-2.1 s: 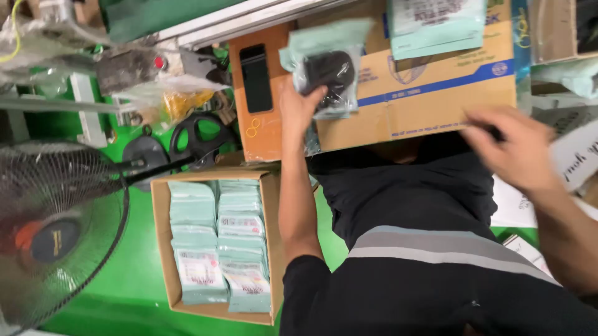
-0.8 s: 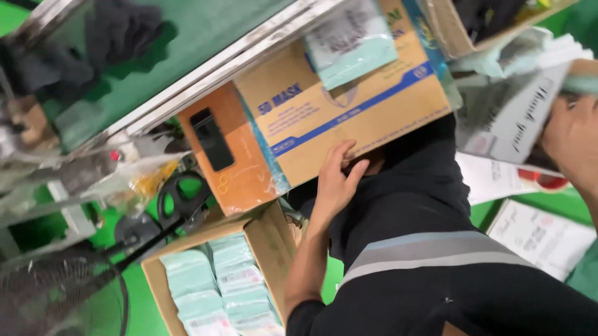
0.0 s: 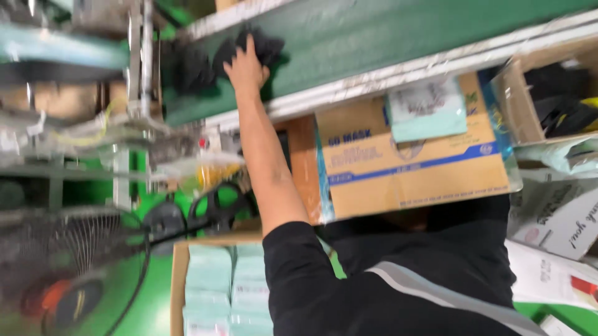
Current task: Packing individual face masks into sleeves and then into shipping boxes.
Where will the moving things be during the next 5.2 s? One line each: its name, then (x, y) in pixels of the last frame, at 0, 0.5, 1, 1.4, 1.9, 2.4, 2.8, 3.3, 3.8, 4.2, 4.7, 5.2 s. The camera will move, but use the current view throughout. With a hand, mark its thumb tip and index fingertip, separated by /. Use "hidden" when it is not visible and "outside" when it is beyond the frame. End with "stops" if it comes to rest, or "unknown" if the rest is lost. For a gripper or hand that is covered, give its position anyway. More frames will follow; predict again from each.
stack of black face masks: (249, 51) (359, 118) (346, 207) (350, 213) (358, 210) (390, 210) (390, 216) (408, 235) (404, 230) hidden hidden hidden
mint green plastic sleeve: (427, 109) (427, 109) (427, 109) (427, 109) (420, 118) (396, 144) (379, 148) (420, 153) (393, 196) (405, 233) (397, 250) (422, 249)
left hand: (264, 71)/(248, 35) (356, 124)/(371, 111) (360, 222)/(327, 182) (361, 216)/(340, 190) (356, 205)/(337, 184) (382, 196)/(385, 187) (373, 197)/(369, 191) (393, 234)/(393, 221) (357, 221)/(362, 217) (412, 268)/(411, 260) (398, 270)/(400, 262) (406, 263)/(408, 260)

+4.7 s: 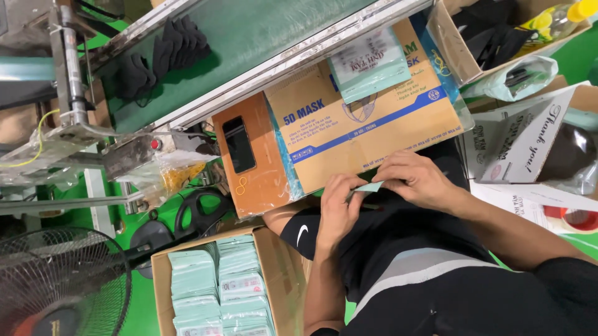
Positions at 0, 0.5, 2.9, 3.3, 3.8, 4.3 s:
mint green plastic sleeve: (370, 187) (392, 178) hidden hidden hidden hidden
stack of black face masks: (179, 45) (179, 45) (338, 23) (340, 127) (320, 136) (328, 124)
mint green plastic sleeve: (368, 63) (368, 63) (368, 63) (368, 63) (361, 68) (356, 70)
left hand: (365, 192)/(364, 183) (368, 182)/(368, 177) (339, 78)/(337, 52) (343, 156)/(329, 126) (341, 151)/(319, 131) (332, 135)/(315, 120)
right hand: (384, 185)/(377, 179) (398, 180)/(394, 164) (492, 125)/(509, 94) (357, 143)/(349, 118) (342, 157)/(333, 102) (392, 64)/(389, 65)

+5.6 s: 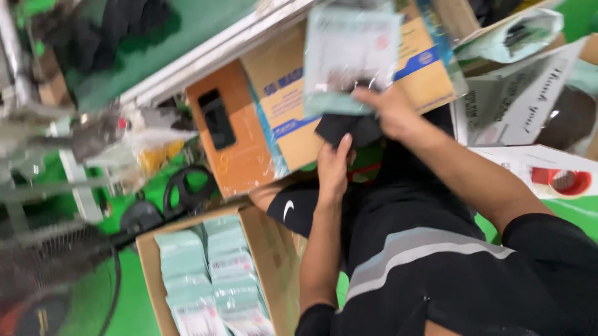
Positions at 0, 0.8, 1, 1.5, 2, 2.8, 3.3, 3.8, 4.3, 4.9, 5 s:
stack of black face masks: (350, 121) hidden hidden hidden (376, 163) hidden hidden hidden hidden hidden hidden
mint green plastic sleeve: (351, 60) (340, 143) (341, 156) (345, 156) (353, 152) hidden hidden hidden hidden hidden hidden
stack of black face masks: hidden hidden hidden hidden hidden hidden hidden outside (321, 116) (302, 109) (302, 108)
left hand: (343, 136)/(341, 130) (346, 152)/(330, 137) (338, 161)/(329, 147) (340, 164)/(336, 154) (333, 165)/(331, 156) (240, 6)/outside unknown
right hand: (354, 100)/(354, 84) (365, 138)/(364, 131) (363, 148)/(356, 139) (368, 141)/(363, 138) (372, 146)/(368, 136) unknown

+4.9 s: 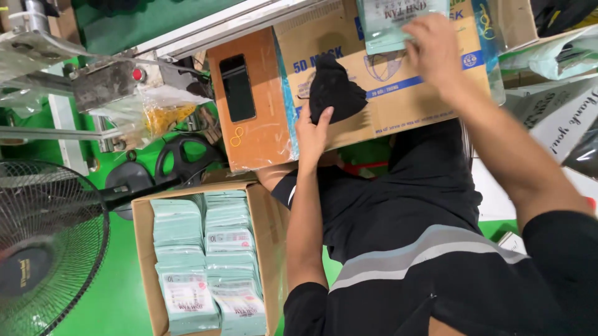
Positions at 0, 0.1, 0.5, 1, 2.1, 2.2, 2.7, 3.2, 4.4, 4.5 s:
stack of black face masks: (334, 90) (335, 89) (385, 62) (391, 91) (397, 105) (413, 135) hidden hidden hidden (576, 122)
mint green plastic sleeve: (400, 23) (398, 22) (378, 19) (375, 37) (364, 100) (375, 128) (379, 148) (394, 149) (572, 108) (584, 105)
left hand: (331, 108)/(320, 99) (330, 106)/(322, 96) (357, 80)/(356, 63) (371, 89)/(362, 87) (339, 118)/(341, 111) (360, 133)/(359, 125) (372, 151)/(371, 143) (378, 149)/(379, 139) outside outside
right hand: (403, 51)/(405, 34) (413, 41)/(415, 33) (393, 60)/(397, 58) (392, 71)/(400, 68) (381, 167)/(380, 151) (404, 143)/(417, 103) (398, 147)/(396, 135) (407, 146)/(395, 137) unknown

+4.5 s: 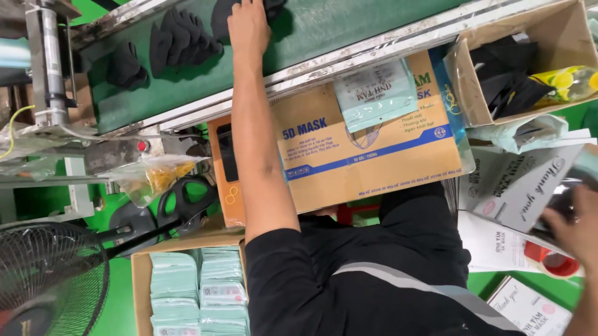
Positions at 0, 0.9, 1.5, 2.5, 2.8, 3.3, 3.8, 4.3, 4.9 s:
stack of black face masks: (566, 203) (577, 225) (587, 247) stops
mint green plastic sleeve: (572, 191) (581, 216) (589, 240) stops
stack of black face masks: (245, 14) (314, 219) (317, 208) (268, 229) (317, 192) (334, 205) (337, 210) (364, 213) (384, 259)
mint green plastic sleeve: (376, 95) (376, 95) (376, 95) (356, 93) (360, 105) (318, 147) (342, 150) (357, 158) (352, 227)
left hand: (260, 23)/(256, 1) (315, 215)/(282, 182) (318, 202)/(302, 172) (272, 213)/(230, 176) (301, 190)/(275, 155) (322, 182)/(315, 178) (323, 191)/(320, 181) (336, 213)/(337, 197) (349, 232)/(342, 227)
right hand: (550, 205)/(576, 184) (335, 204)/(324, 165) (329, 201)/(327, 160) (382, 123)/(381, 119) (359, 145)/(362, 141) (354, 151)/(360, 155) (343, 208)/(346, 209) (357, 203)/(357, 190) (378, 278)/(388, 248)

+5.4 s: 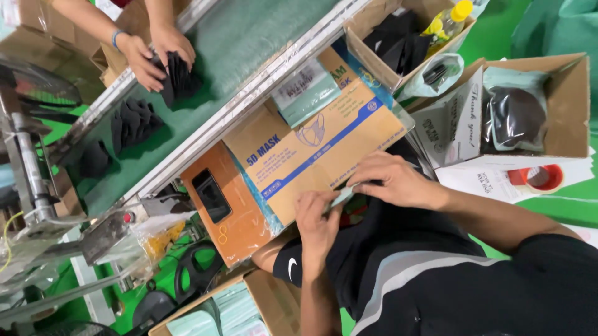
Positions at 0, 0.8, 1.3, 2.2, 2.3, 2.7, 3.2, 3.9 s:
stack of black face masks: hidden hidden (374, 188) (512, 104) (496, 123) (483, 133) (466, 153) (492, 144)
mint green plastic sleeve: (342, 198) (357, 190) (360, 176) (511, 90) (502, 109) (478, 123) (458, 141) (487, 134)
white cardboard shipping box: (514, 114) (514, 114) (514, 114) (514, 114) (514, 114) (481, 125) (459, 144) (494, 139)
red tape dispenser: (535, 177) (535, 177) (535, 177) (535, 177) (535, 177) (535, 177) (527, 178) (571, 187)
left hand: (340, 201)/(332, 192) (338, 198)/(334, 190) (335, 181)/(333, 175) (483, 112)/(498, 93) (479, 108)/(499, 96) (459, 152)/(476, 117) (453, 163)/(467, 150) (469, 182)/(468, 185)
right hand: (360, 190)/(352, 182) (369, 184)/(359, 177) (379, 174)/(372, 165) (484, 135)/(494, 114) (454, 157)/(453, 142) (485, 188)/(477, 171) (533, 186)/(553, 182) (557, 197)/(572, 192)

